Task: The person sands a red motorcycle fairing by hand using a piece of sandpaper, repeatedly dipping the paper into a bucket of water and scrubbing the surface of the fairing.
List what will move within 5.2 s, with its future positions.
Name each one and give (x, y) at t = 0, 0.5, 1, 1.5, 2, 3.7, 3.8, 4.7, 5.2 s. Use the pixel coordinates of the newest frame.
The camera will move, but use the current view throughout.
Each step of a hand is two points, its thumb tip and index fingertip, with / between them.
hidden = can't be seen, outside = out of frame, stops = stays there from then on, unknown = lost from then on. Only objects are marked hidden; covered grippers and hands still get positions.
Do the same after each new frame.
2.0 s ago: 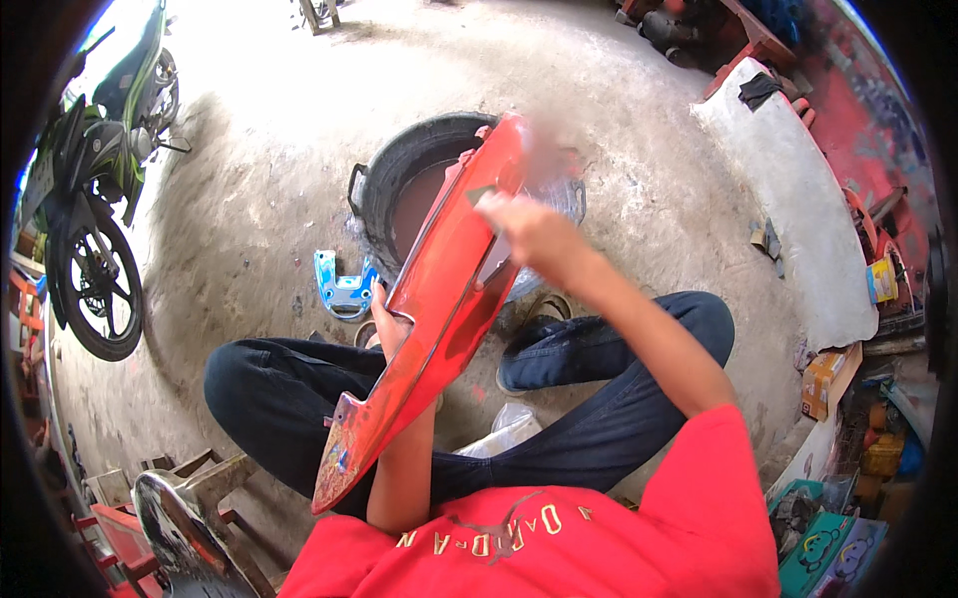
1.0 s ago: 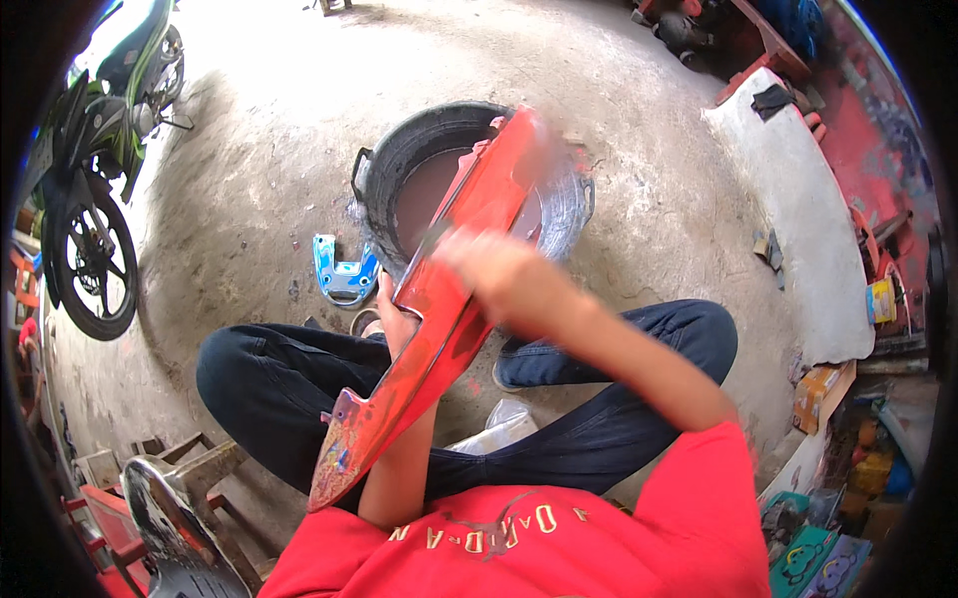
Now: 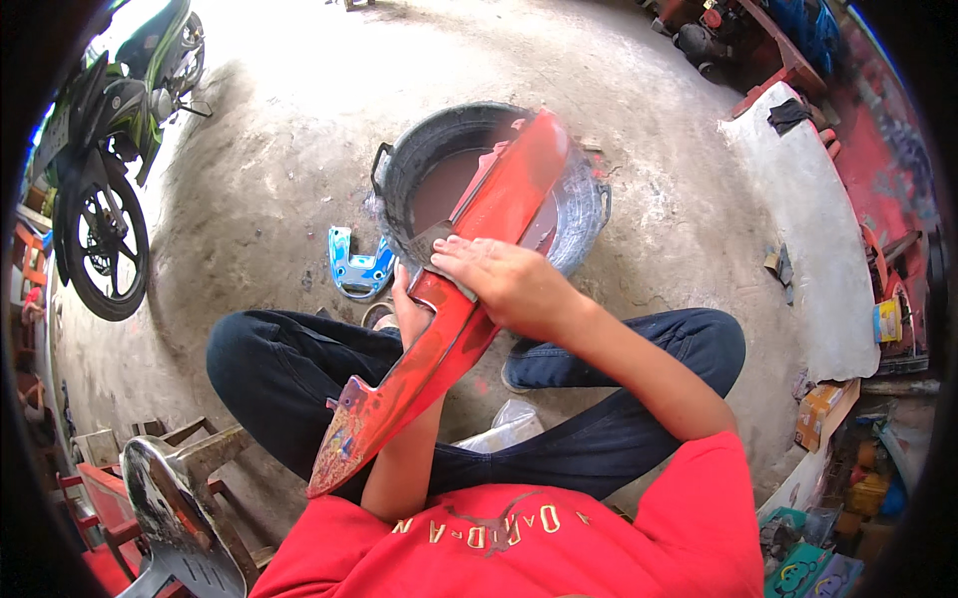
red motorcycle fairing: (458, 306) (466, 297) (441, 286) (450, 297) (452, 292) (466, 304) (462, 307) (455, 298) (448, 287)
small gray piece of sandpaper: (434, 247) (517, 190) (435, 298) (511, 207) (413, 327) (499, 193) (475, 216) (519, 197) (432, 313)
left hand: (390, 264)/(449, 234) (398, 258)/(465, 239) (382, 263)/(452, 246) (384, 265)/(451, 241) (380, 264)/(453, 243) (404, 264)/(457, 244) (405, 265)/(456, 244) (393, 259)/(455, 242) (386, 260)/(461, 249)
right hand: (485, 268)/(452, 241) (528, 235)/(505, 210) (492, 313)/(461, 290) (522, 262)/(501, 232) (471, 333)/(443, 309) (502, 246)/(485, 218) (495, 255)/(476, 227) (532, 239)/(514, 211) (482, 348)/(449, 322)

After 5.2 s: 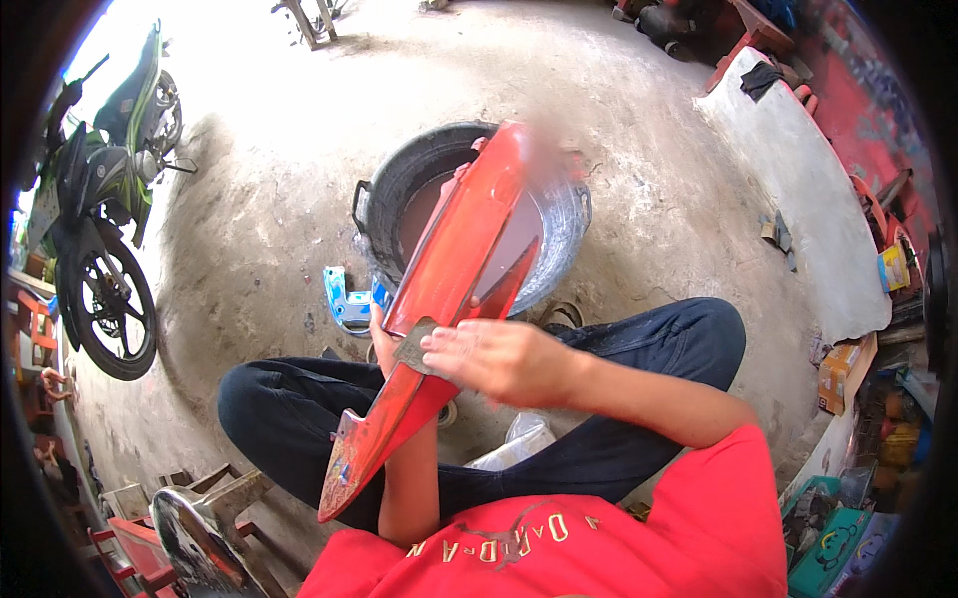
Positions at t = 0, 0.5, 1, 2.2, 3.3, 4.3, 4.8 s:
red motorcycle fairing: (434, 317) (436, 323) (434, 320) (443, 340) (441, 325) (431, 318) (426, 316)
small gray piece of sandpaper: (418, 345) (487, 214) (407, 332) (408, 314) (480, 217) hidden hidden
left hand: (372, 299)/(441, 279) (373, 300)/(429, 276) (366, 312)/(404, 296) (374, 303)/(418, 280) (377, 299)/(431, 269) (356, 323)/(409, 302) (361, 304)/(423, 271)
right hand: (470, 372)/(435, 353) (497, 258)/(484, 229) (454, 353)/(422, 334) (453, 343)/(428, 315) (499, 248)/(476, 229) (514, 267)/(509, 255) (546, 171)/(550, 169)

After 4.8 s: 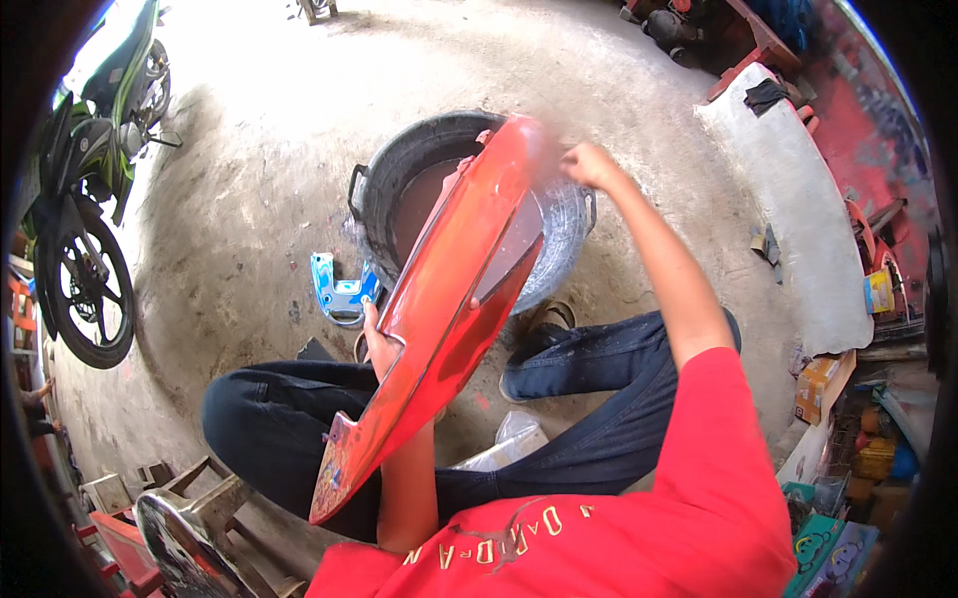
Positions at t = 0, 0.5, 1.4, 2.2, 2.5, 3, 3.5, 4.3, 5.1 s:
red motorcycle fairing: (433, 317) (437, 325) (444, 331) (437, 334) (447, 333) (435, 328) (432, 325) (439, 334) (450, 327)
small gray piece of sandpaper: hidden (434, 262) (470, 201) (419, 275) (490, 186) (428, 264) (430, 269) (463, 202) (471, 172)
left hand: (362, 300)/(433, 269) (371, 296)/(423, 267) (377, 296)/(442, 273) (365, 301)/(416, 277) (374, 293)/(450, 267) (362, 299)/(423, 272) (357, 302)/(418, 271) (391, 314)/(446, 283) (408, 316)/(460, 287)
right hand: (555, 168)/(558, 166) (477, 295)/(438, 274) (487, 255)/(462, 226) (450, 310)/(421, 280) (502, 222)/(485, 194) (461, 301)/(428, 277) (460, 309)/(430, 281) (494, 235)/(469, 211) (498, 206)/(473, 179)

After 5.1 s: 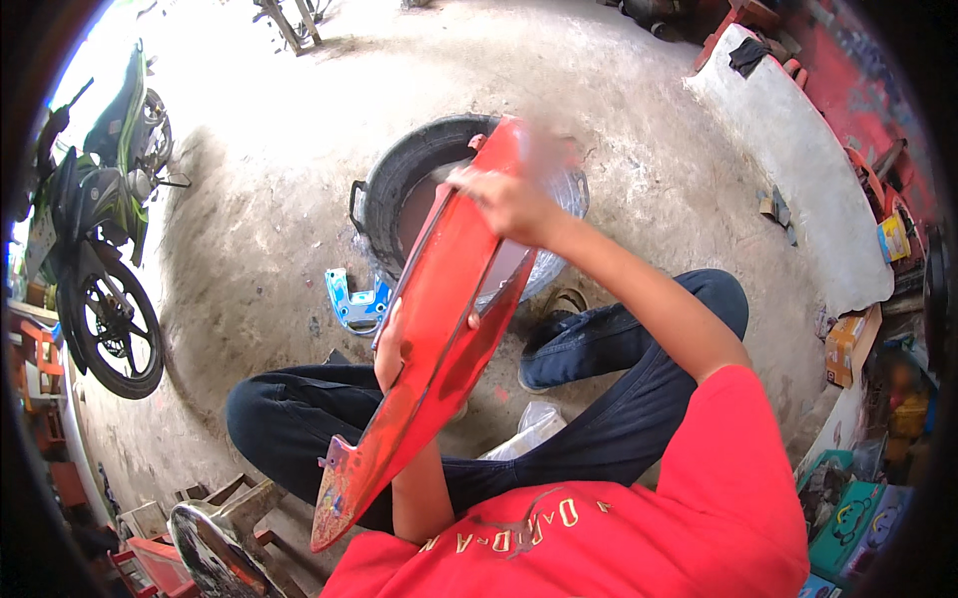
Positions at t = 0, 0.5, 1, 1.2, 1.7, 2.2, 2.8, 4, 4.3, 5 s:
small gray piece of sandpaper: (448, 175) (487, 167) (470, 192) (439, 243) (470, 204) (415, 318) (482, 178) (480, 188) (460, 219) (430, 252)
left hand: (397, 311)/(444, 280) (386, 299)/(446, 267) (388, 294)/(452, 260) (391, 291)/(447, 260) (379, 299)/(458, 264) (371, 312)/(441, 278) (373, 297)/(452, 264) (367, 311)/(446, 270) (368, 310)/(443, 268) (370, 305)/(430, 269)
right hand: (477, 202)/(450, 181) (491, 203)/(474, 179) (483, 220)/(470, 199) (473, 273)/(448, 248) (489, 237)/(465, 213) (452, 346)/(417, 318) (495, 209)/(478, 185) (488, 240)/(465, 208) (479, 261)/(455, 231) (458, 282)/(431, 258)

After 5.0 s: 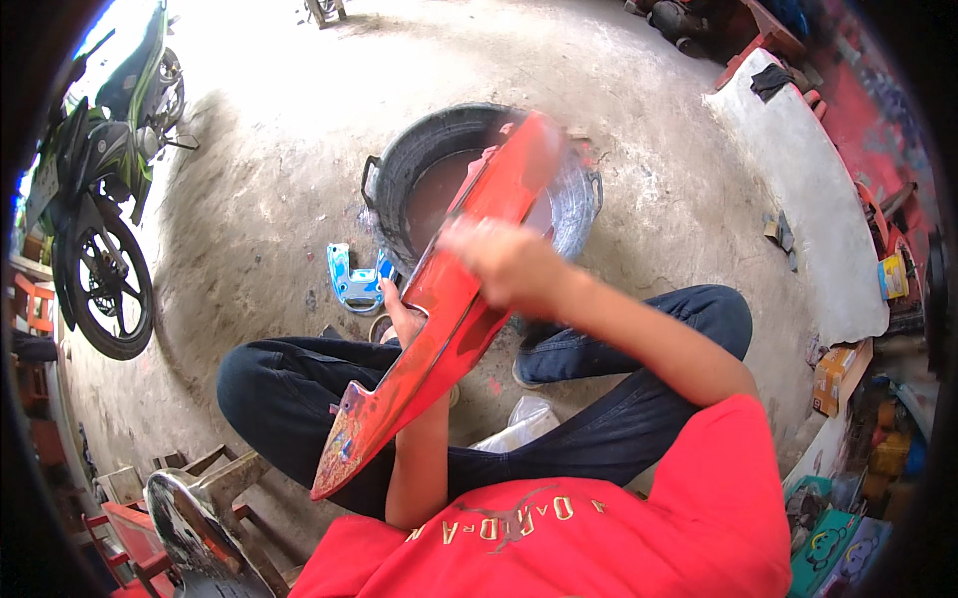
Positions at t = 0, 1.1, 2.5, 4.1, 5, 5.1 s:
small gray piece of sandpaper: (448, 232) (447, 235) (430, 249) (471, 209) (417, 276) (410, 296)
right hand: (473, 266)/(448, 238) (476, 272)/(450, 245) (464, 284)/(434, 257) (498, 248)/(474, 220) (467, 292)/(438, 267) (460, 313)/(428, 289)

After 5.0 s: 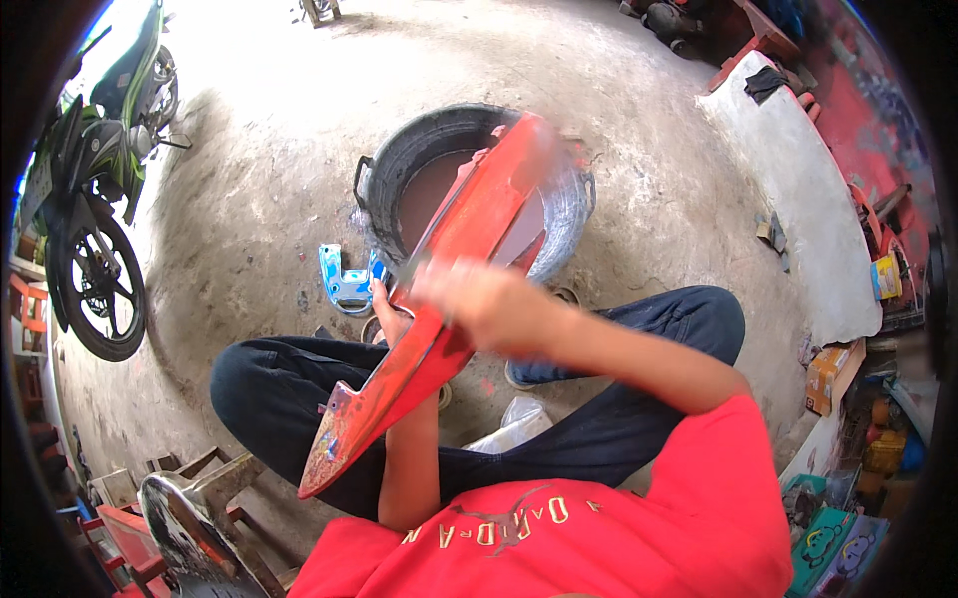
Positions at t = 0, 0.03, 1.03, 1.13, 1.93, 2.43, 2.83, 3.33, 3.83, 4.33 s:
red motorcycle fairing: (431, 312) (428, 311) (445, 303) (438, 303) (438, 303) (440, 295) (442, 290) (434, 304) (446, 298) (442, 301)
small gray piece of sandpaper: (413, 275) (405, 295) (498, 187) (450, 236) (480, 205) (478, 197) (478, 197) (416, 269) (481, 185) (440, 237)
right hand: (464, 291)/(434, 265) (456, 312)/(424, 288) (498, 249)/(487, 206) (475, 292)/(458, 252) (489, 255)/(472, 220) (485, 242)/(470, 209) (484, 247)/(469, 214) (463, 283)/(436, 255) (485, 235)/(466, 208) (472, 275)/(444, 249)

